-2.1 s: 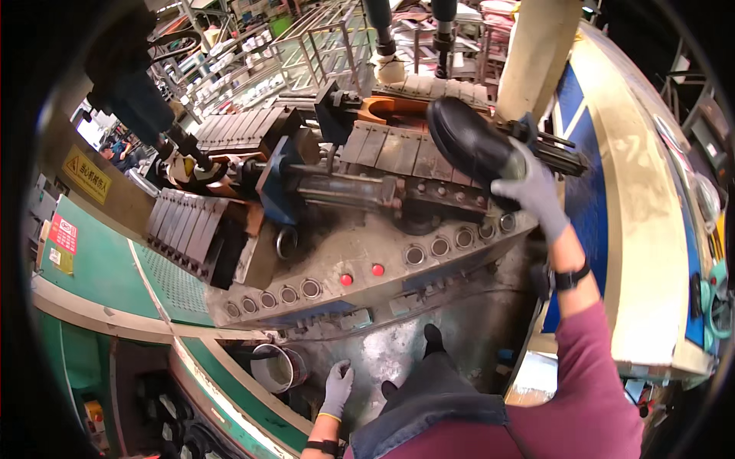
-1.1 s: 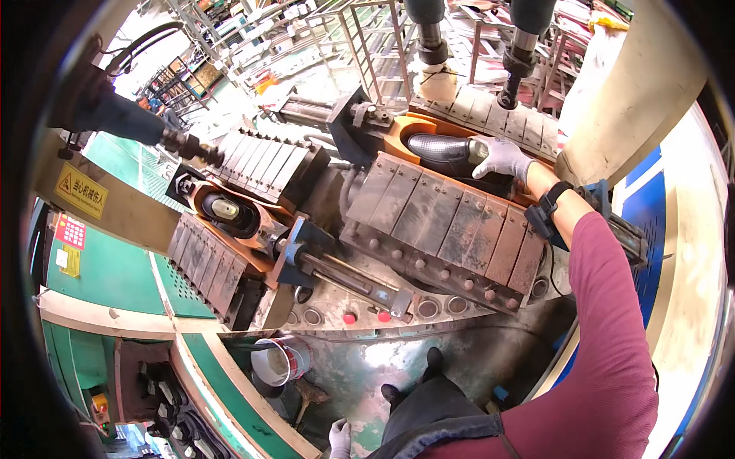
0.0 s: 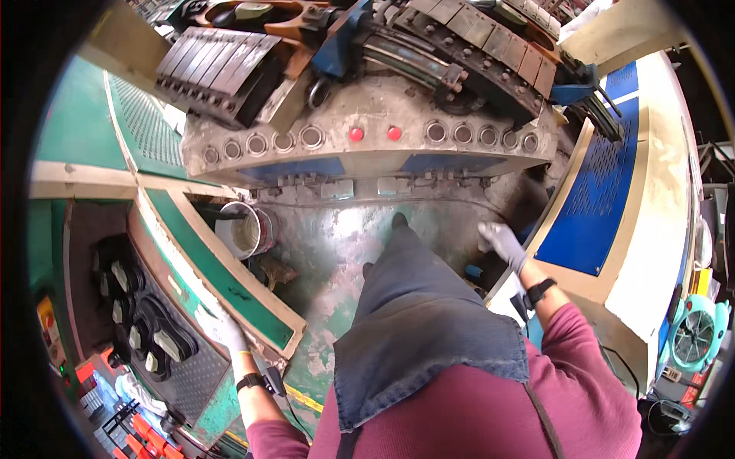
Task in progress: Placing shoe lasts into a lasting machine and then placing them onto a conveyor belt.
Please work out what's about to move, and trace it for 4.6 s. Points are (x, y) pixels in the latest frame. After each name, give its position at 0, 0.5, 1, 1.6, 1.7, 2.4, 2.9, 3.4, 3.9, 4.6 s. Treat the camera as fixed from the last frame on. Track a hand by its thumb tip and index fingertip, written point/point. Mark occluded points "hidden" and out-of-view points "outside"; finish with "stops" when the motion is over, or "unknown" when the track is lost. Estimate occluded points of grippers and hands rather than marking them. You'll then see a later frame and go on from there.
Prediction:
black leather shoe on a last: (247, 14) (247, 14) (247, 14) (246, 17) (237, 27) (179, 62) (179, 383) (172, 362) hidden hidden
left hand: (214, 303)/(199, 306) (213, 305)/(198, 307) (209, 261)/(176, 266) (204, 257)/(173, 258) (200, 262)/(176, 267) (182, 246)/(177, 244) (178, 391)/(177, 371) (170, 377)/(191, 367) (393, 357)/(386, 361) (565, 289)/(565, 280)
right hand: (479, 228)/(480, 239) (470, 294)/(472, 295) (319, 134)/(323, 129) (259, 30)/(265, 14) (249, 35)/(245, 25) (213, 66)/(212, 35) (202, 387)/(180, 372) (327, 337)/(327, 318) (448, 375)/(456, 374) (454, 399)/(458, 409)

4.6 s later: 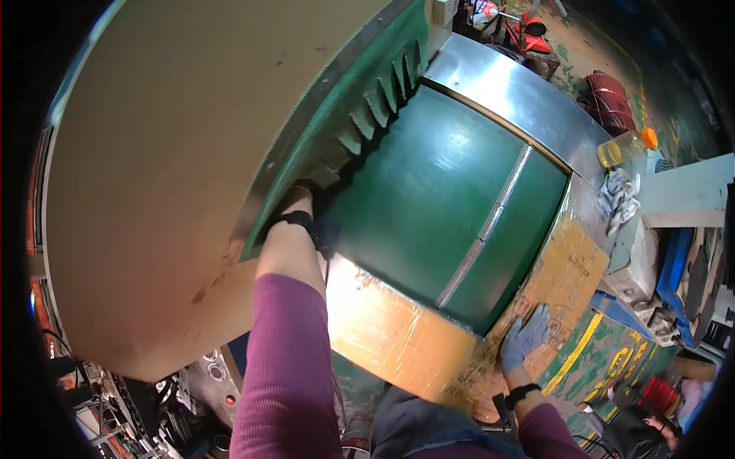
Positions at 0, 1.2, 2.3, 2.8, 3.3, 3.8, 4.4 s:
black leather shoe on a last: hidden (428, 209) (278, 435) outside outside outside outside
left hand: (312, 162)/(304, 160) (456, 276)/(427, 258) outside outside outside stops
right hand: (520, 319)/(543, 306) (519, 310)/(542, 297) (286, 450)/(259, 414) outside outside outside outside

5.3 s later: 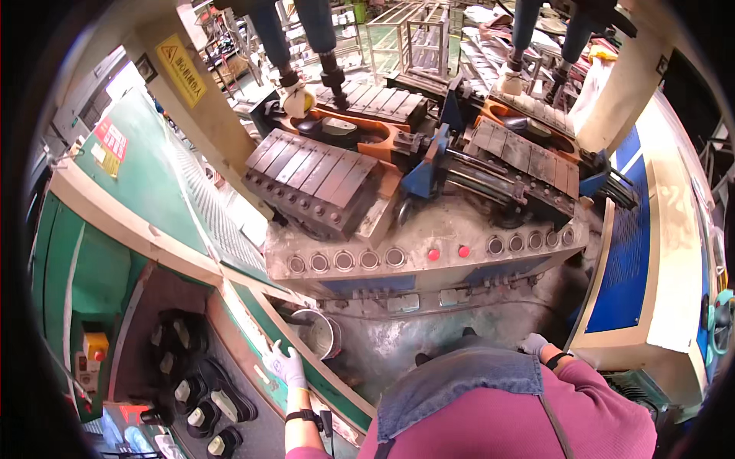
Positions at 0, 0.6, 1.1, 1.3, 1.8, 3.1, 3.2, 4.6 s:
black leather shoe on a last: (528, 130) (528, 130) (519, 128) (512, 126) (571, 100) (241, 458) (223, 435) hidden
left hand: (289, 351)/(279, 344) (317, 326)/(305, 318) (414, 331)/(404, 323) (423, 335)/(414, 327) (495, 226)/(478, 206) (222, 436)/(221, 428) (219, 429)/(219, 421) (606, 340)/(604, 333)
right hand: (519, 350)/(518, 348) (594, 191)/(588, 190) (529, 143)/(513, 130) (525, 139)/(520, 122) (580, 118)/(579, 98) (496, 406)/(500, 392) (502, 407)/(507, 394) outside

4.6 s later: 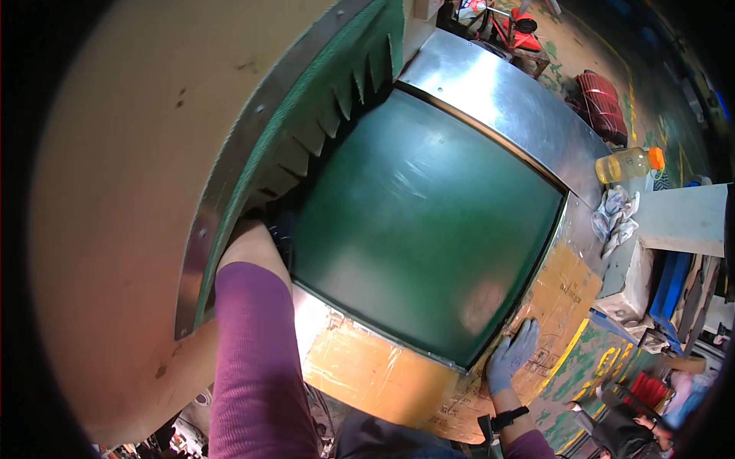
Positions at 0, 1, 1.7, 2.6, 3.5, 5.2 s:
black leather shoe on a last: hidden (411, 221) (314, 400) (103, 381) (115, 375) hidden
left hand: (270, 187)/(262, 190) (414, 320)/(399, 299) outside (354, 458)/(356, 455) outside/(345, 457) (350, 454)/(357, 448)
right hand: (509, 337)/(530, 321) (404, 273)/(434, 242) (370, 446)/(357, 430) (96, 379)/(87, 373) (108, 372)/(104, 369) (109, 377)/(111, 371)

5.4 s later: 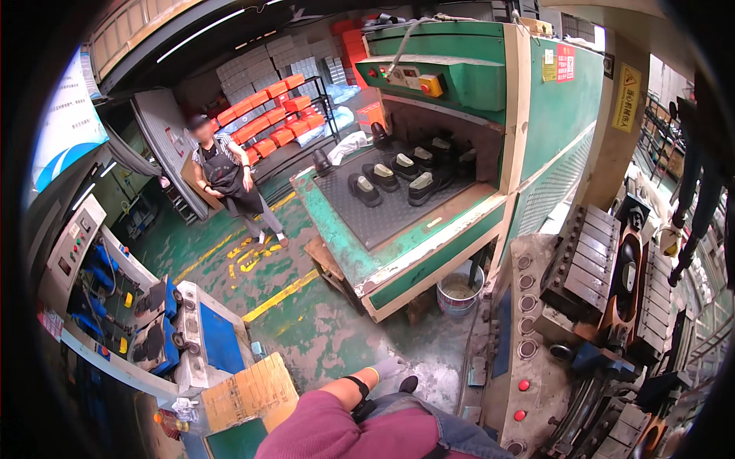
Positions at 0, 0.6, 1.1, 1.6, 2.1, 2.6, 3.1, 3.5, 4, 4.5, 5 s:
black leather shoe on a last: hidden hidden hidden outside outside outside outside outside outside outside (637, 454)
left hand: (404, 368)/(402, 365) (382, 375)/(378, 375) (396, 376)/(395, 375) (387, 373)/(387, 372) (412, 359)/(414, 358) (379, 350)/(377, 353) (401, 341)/(402, 342) (396, 340)/(393, 343) (430, 342)/(431, 344) (619, 273)/(623, 271) (544, 316)/(552, 317)

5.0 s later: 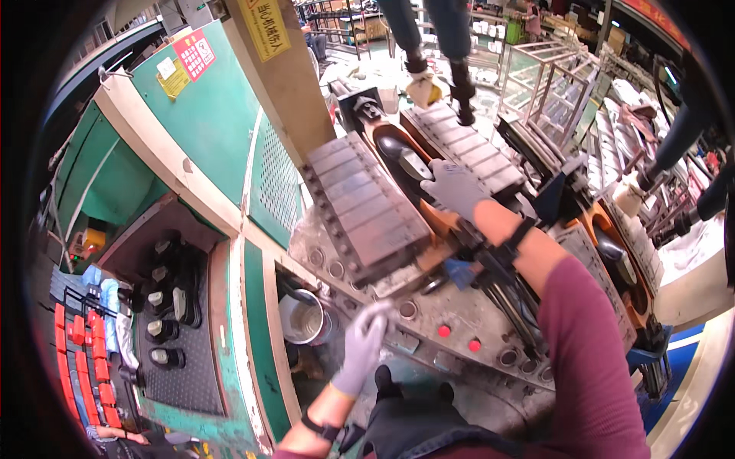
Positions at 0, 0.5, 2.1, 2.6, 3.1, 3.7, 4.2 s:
black leather shoe on a last: (407, 163) (420, 152) (185, 373) (172, 387) (170, 385) stops
black leather shoe on a last: (614, 257) (614, 257) hidden hidden (629, 276) (615, 250) (529, 221)
left hand: (381, 317)/(388, 305) (309, 366)/(314, 356) (158, 378)/(175, 384) (158, 374)/(156, 374) (176, 359)/(169, 344) (368, 355)/(369, 334) (257, 315)/(251, 306)
right hand: (429, 181)/(440, 170) (414, 168)/(431, 145) (355, 437)/(364, 420) (400, 419)/(409, 407) (631, 291)/(643, 278) (618, 278)/(628, 253) (560, 263)/(566, 207)

